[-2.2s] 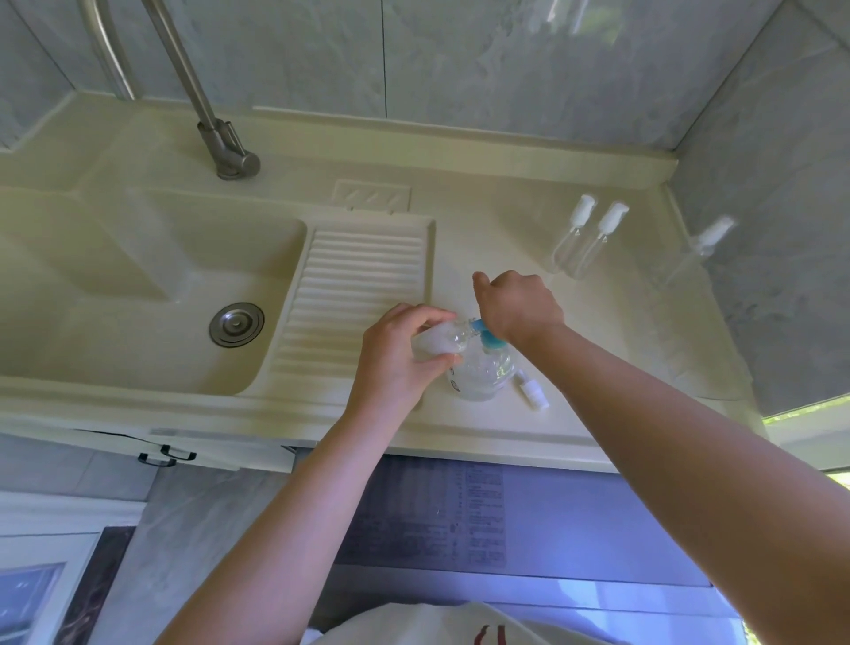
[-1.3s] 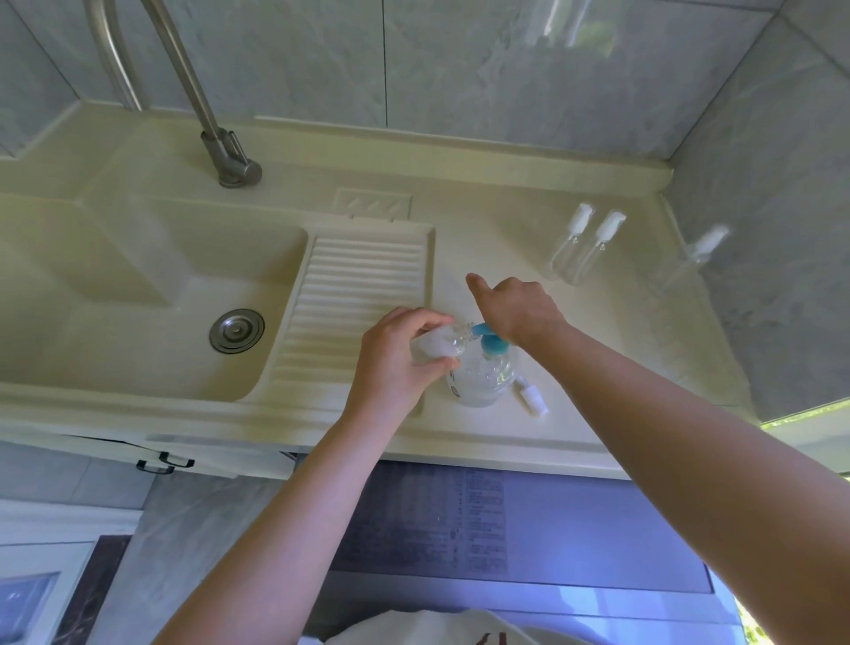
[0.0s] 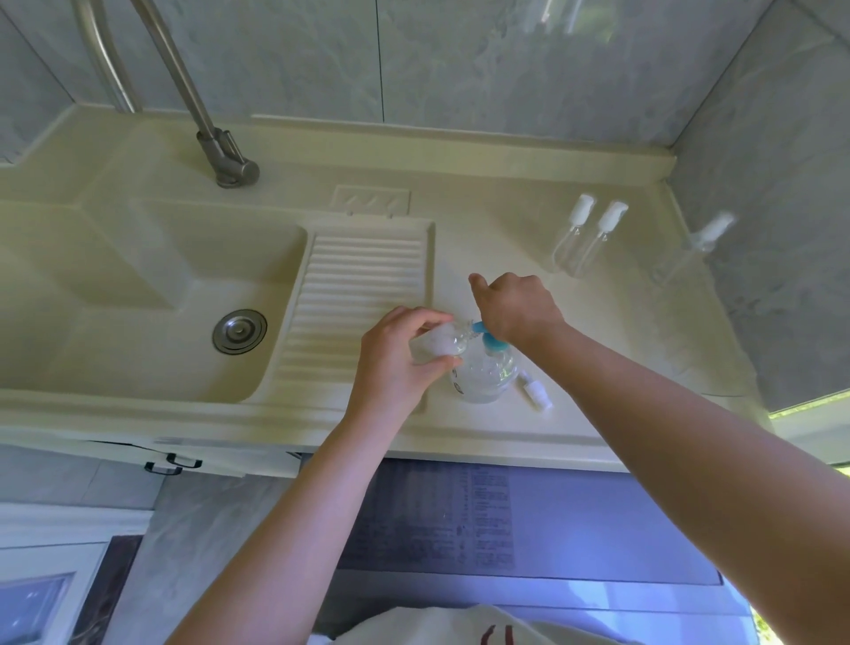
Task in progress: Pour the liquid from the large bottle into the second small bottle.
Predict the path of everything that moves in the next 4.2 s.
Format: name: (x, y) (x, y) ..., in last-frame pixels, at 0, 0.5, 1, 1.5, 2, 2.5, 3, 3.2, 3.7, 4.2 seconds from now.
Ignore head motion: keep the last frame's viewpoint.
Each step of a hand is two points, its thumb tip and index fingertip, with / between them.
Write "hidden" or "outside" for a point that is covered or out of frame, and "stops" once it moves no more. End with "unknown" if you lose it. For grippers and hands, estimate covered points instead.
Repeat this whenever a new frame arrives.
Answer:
right hand: (486, 281)/(493, 309) (473, 278)/(497, 314) (466, 273)/(496, 313) (468, 269)/(497, 312) (466, 271)/(495, 311) (471, 272)/(497, 314) (472, 270)/(498, 310) (478, 278)/(499, 315) (476, 280)/(498, 315) (488, 275)/(501, 312)

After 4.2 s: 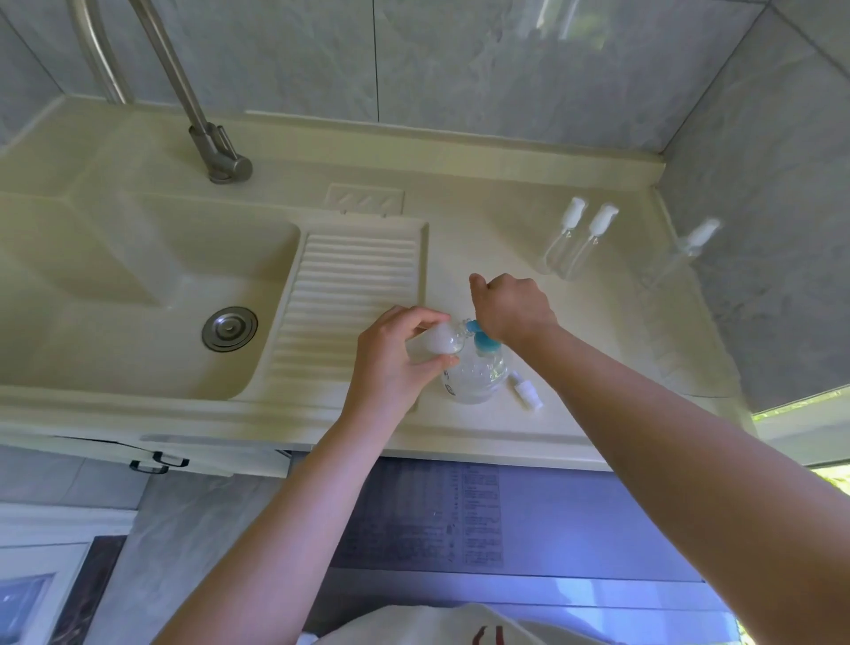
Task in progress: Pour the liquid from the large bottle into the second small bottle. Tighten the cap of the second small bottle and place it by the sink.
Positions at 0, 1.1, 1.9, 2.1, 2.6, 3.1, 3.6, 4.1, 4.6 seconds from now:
small clear bottle: (433, 342) (432, 347) (439, 364) (444, 370) (459, 388) (457, 396) (525, 406) (502, 378) (465, 377)
white pump cap with tube: (527, 394) (527, 394) (527, 394) (527, 394) (528, 386) (538, 382) (613, 353) (729, 310) (667, 298)
left hand: (454, 358)/(448, 320) (456, 361)/(445, 323) (457, 367)/(436, 336) (463, 371)/(442, 340) (471, 387)/(451, 352) (470, 395)/(451, 359) (541, 403)/(526, 365) (527, 379)/(501, 341) (493, 374)/(465, 339)
right hand: (481, 276)/(493, 312) (471, 271)/(484, 315) (479, 272)/(476, 312) (513, 282)/(502, 304) (507, 397)/(533, 368) (547, 385)/(544, 364) (592, 344)/(608, 332) (673, 299)/(686, 285) (623, 289)/(634, 273)

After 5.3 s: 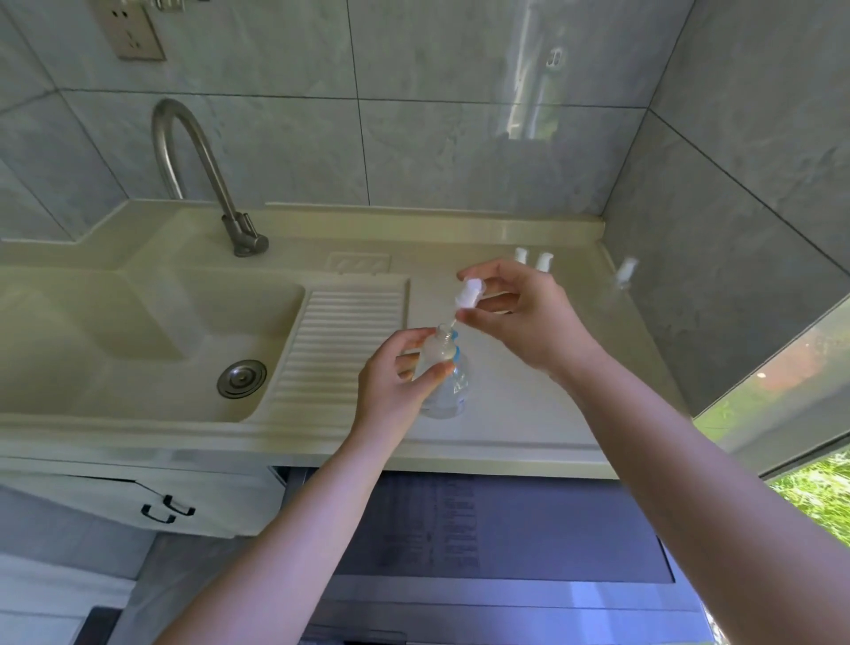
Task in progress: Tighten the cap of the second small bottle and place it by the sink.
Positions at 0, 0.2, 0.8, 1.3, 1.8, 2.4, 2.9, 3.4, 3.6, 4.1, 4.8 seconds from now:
small clear bottle: (434, 359) (440, 363) (446, 365) (440, 352) (439, 349) (443, 348) (461, 351) (467, 340) (470, 340) (489, 352) (606, 333)
white pump cap with tube: (469, 295) (455, 300) (456, 303) (440, 294) (440, 291) (447, 294) (474, 294) (490, 280) (495, 278) (516, 290) (639, 287)
left hand: (454, 362)/(437, 332) (454, 362)/(440, 332) (458, 360)/(443, 326) (455, 340)/(423, 316) (452, 337)/(420, 319) (456, 338)/(427, 321) (483, 344)/(441, 318) (488, 344)/(476, 324) (481, 351)/(474, 337) (507, 362)/(487, 354) (630, 345)/(599, 331)
right hand: (459, 312)/(461, 279) (456, 321)/(444, 285) (430, 327)/(471, 310) (495, 259)/(464, 263) (498, 283)/(469, 264) (491, 291)/(481, 267) (461, 308)/(467, 290) (482, 294)/(483, 276) (485, 291)/(487, 277) (497, 303)/(515, 293) (599, 320)/(624, 307)

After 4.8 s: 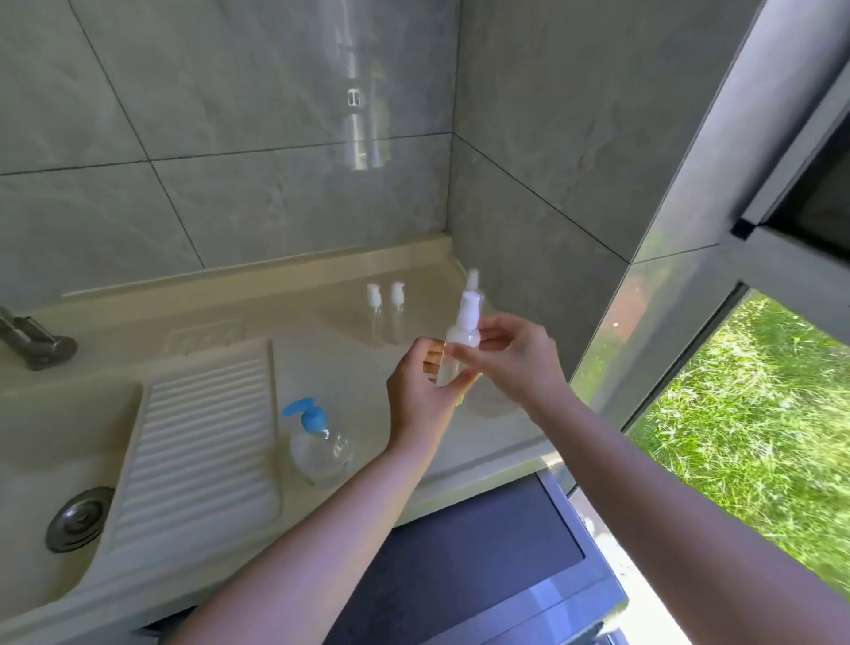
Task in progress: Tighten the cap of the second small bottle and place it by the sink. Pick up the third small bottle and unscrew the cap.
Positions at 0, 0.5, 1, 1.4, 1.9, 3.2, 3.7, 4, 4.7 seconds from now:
large clear bottle with blue pump: (320, 450) (320, 450) (320, 450) (320, 450) (320, 450) (320, 450) (328, 428) (338, 398) (337, 381)
small clear bottle: (457, 359) (482, 321) stops
white pump cap with tube: (469, 311) (498, 287) (492, 299) stops
left hand: (481, 364)/(452, 358) (472, 341)/(462, 319) (469, 339)/(467, 321) (475, 341)/(473, 321) (478, 341)/(474, 320) (237, 430)/(253, 394) (302, 465)/(304, 428) (322, 427)/(325, 397) (283, 355)/(296, 334)
right hand: (446, 350)/(466, 330) (486, 305)/(496, 302) (483, 315)/(492, 306) (481, 320)/(490, 309) (482, 316)/(494, 295) (344, 459)/(339, 391) (341, 446)/(343, 394) (351, 416)/(354, 367) (377, 294)/(369, 262)

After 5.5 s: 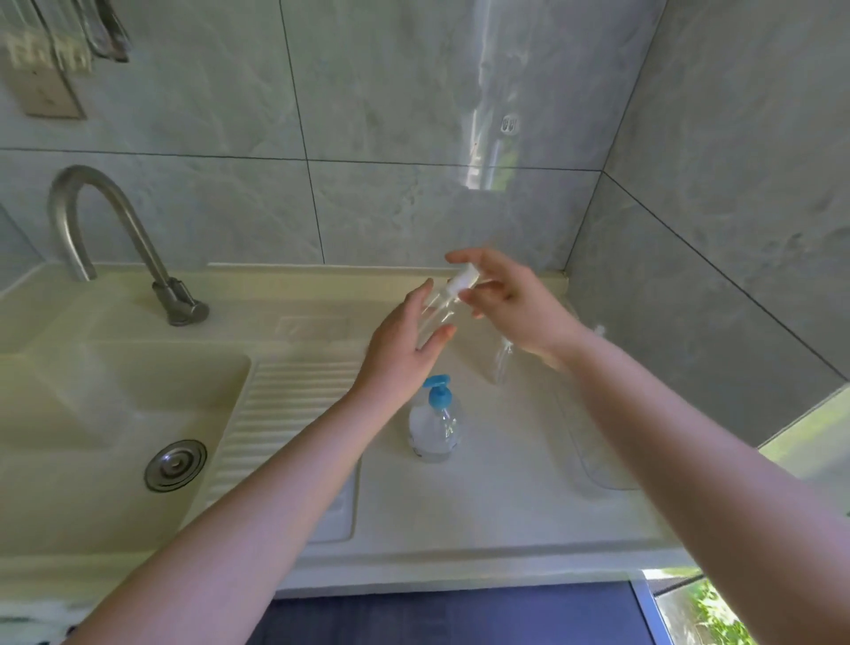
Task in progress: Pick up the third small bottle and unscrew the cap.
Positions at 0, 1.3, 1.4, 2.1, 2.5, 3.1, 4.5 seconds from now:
small clear bottle: (436, 317) (440, 432) (443, 430) (427, 440) (413, 434) (397, 430) (352, 448)
white pump cap with tube: (462, 281) (464, 358) (468, 356) (496, 354) (578, 355) (535, 467) hidden
left hand: (451, 327)/(430, 285) (466, 414)/(462, 410) (466, 417)/(462, 411) (470, 436)/(454, 414) (439, 441)/(428, 429) (426, 435)/(414, 419) (374, 444)/(364, 431)
right hand: (464, 290)/(450, 260) (459, 358)/(465, 321) (432, 367)/(470, 313) (475, 370)/(495, 319) (562, 353)/(572, 329) (525, 463)/(545, 471) (415, 403)/(440, 372)

